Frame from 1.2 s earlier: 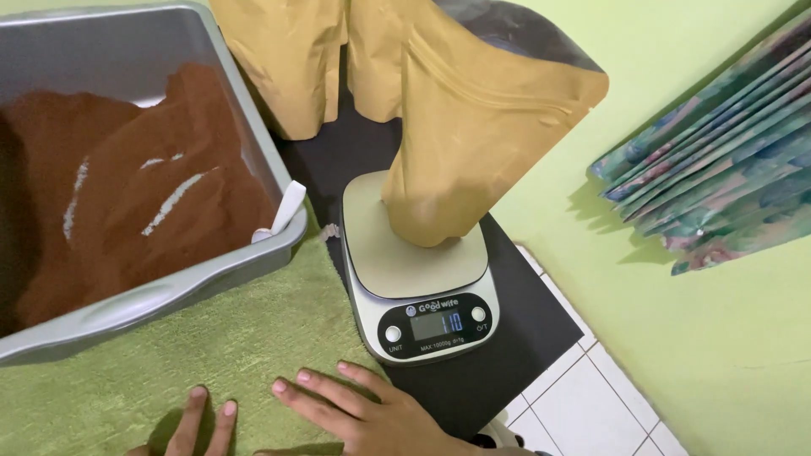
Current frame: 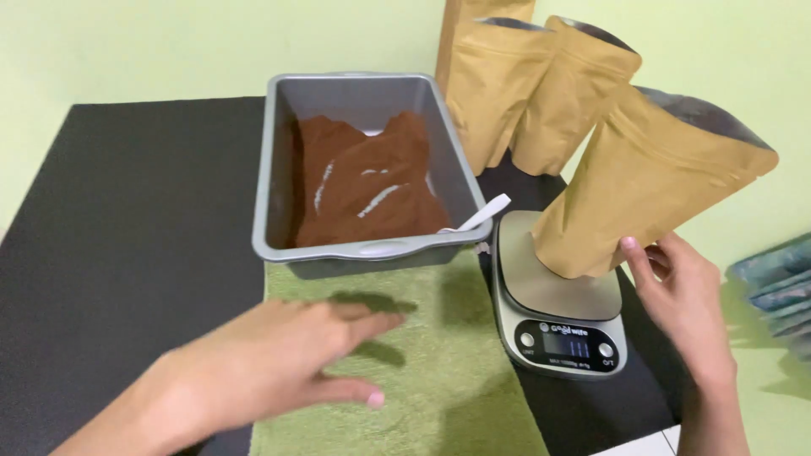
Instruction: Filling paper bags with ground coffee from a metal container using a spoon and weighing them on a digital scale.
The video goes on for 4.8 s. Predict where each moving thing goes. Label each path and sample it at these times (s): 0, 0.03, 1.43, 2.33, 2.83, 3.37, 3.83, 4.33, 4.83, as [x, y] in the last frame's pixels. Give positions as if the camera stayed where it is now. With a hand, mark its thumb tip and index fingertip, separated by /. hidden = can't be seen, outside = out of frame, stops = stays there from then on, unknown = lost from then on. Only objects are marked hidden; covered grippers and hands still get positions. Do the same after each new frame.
kraft paper pouch: [640, 181] [639, 179] [235, 40] [249, 45] [247, 46] [258, 51] [292, 79] [298, 104] [312, 115]
white plastic spoon: [478, 218] [478, 218] hidden hidden [326, 170] [317, 230] [340, 225] [395, 168] [420, 25]
left hand: [381, 408]/[405, 318] [382, 390]/[403, 303] [281, 92]/[173, 23] [284, 96]/[165, 14] [288, 93]/[159, 14] [291, 99]/[190, 24] [320, 138]/[241, 50] [319, 158]/[265, 81] [317, 163]/[284, 99]
right hand: [627, 242]/[638, 261] [627, 240]/[633, 255] [433, 218]/[450, 224] [400, 131]/[395, 136] [344, 164]/[347, 169] [316, 221]/[308, 236] [333, 219]/[330, 230] [419, 146]/[409, 152] [455, 14]/[447, 27]

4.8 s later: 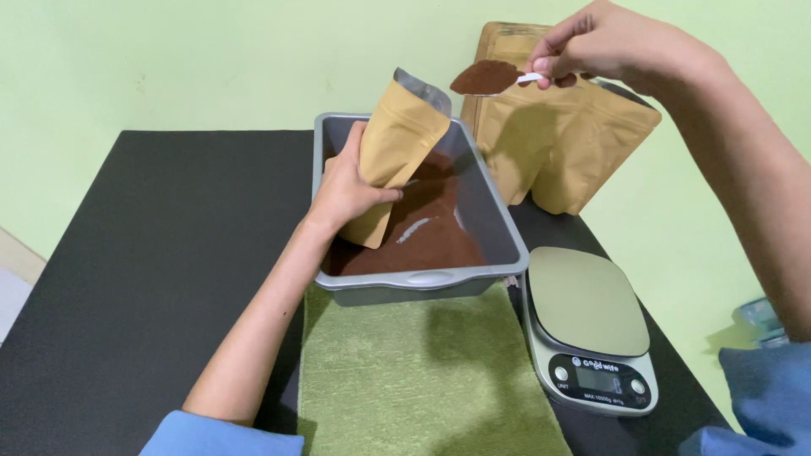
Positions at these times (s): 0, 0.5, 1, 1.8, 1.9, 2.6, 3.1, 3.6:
kraft paper pouch: [395, 152] [392, 150] [354, 101] [360, 112] [361, 111] [378, 127] [392, 145] [385, 135]
white plastic spoon: [506, 82] [427, 84] [434, 182] [390, 253] [392, 252] [483, 153] [440, 70] [501, 128]
left hand: [401, 193]/[378, 138] [404, 189]/[373, 131] [387, 144]/[324, 92] [387, 147]/[332, 97] [387, 147]/[332, 98] [396, 165]/[349, 110] [402, 185]/[370, 123] [405, 177]/[364, 120]
right hand: [542, 75]/[532, 85] [454, 66]/[443, 73] [461, 176]/[451, 168] [404, 240]/[397, 254] [412, 238]/[396, 253] [518, 143]/[506, 148] [474, 47]/[465, 58] [541, 120]/[539, 121]

